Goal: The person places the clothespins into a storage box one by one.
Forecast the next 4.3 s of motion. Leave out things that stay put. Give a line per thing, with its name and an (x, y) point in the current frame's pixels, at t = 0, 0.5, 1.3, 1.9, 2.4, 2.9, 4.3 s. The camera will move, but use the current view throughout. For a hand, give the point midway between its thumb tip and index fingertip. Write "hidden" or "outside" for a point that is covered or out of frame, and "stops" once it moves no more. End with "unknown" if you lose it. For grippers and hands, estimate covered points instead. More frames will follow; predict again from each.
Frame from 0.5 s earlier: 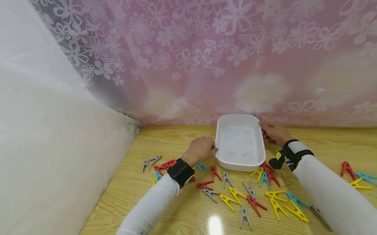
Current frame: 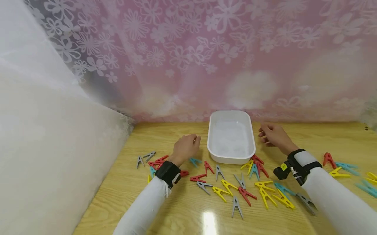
left hand: (201, 142) (212, 126) (215, 130) stops
right hand: (263, 128) (285, 137) (305, 150) (315, 150) (359, 157) outside outside

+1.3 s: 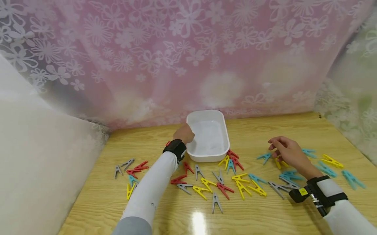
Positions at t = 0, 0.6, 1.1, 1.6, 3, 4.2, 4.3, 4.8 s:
blue clothespin: (352, 179) (352, 179) (352, 179) (352, 179) (346, 167) (217, 132) (215, 132) (209, 145)
right hand: (273, 141) (280, 141) (316, 143) (351, 164) (352, 170) (221, 135) (219, 135) (216, 135)

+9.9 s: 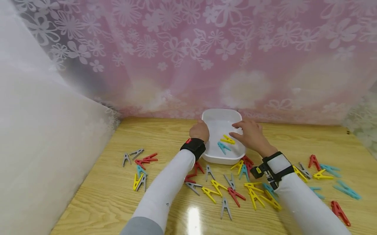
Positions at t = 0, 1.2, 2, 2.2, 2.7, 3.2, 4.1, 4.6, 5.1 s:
blue clothespin: (348, 191) (348, 191) (346, 182) (344, 181) (341, 180) (339, 171) (263, 129) (228, 134) (213, 149)
right hand: (233, 131) (314, 151) (339, 178) (337, 178) (335, 179) (334, 172) (257, 129) (225, 135) (220, 136)

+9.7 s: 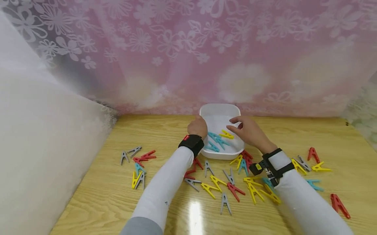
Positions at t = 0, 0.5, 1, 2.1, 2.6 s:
red clothespin: (313, 154) (313, 154) hidden (314, 152) (314, 142)
right hand: (230, 125) (253, 127) (292, 136) (314, 161) (314, 148)

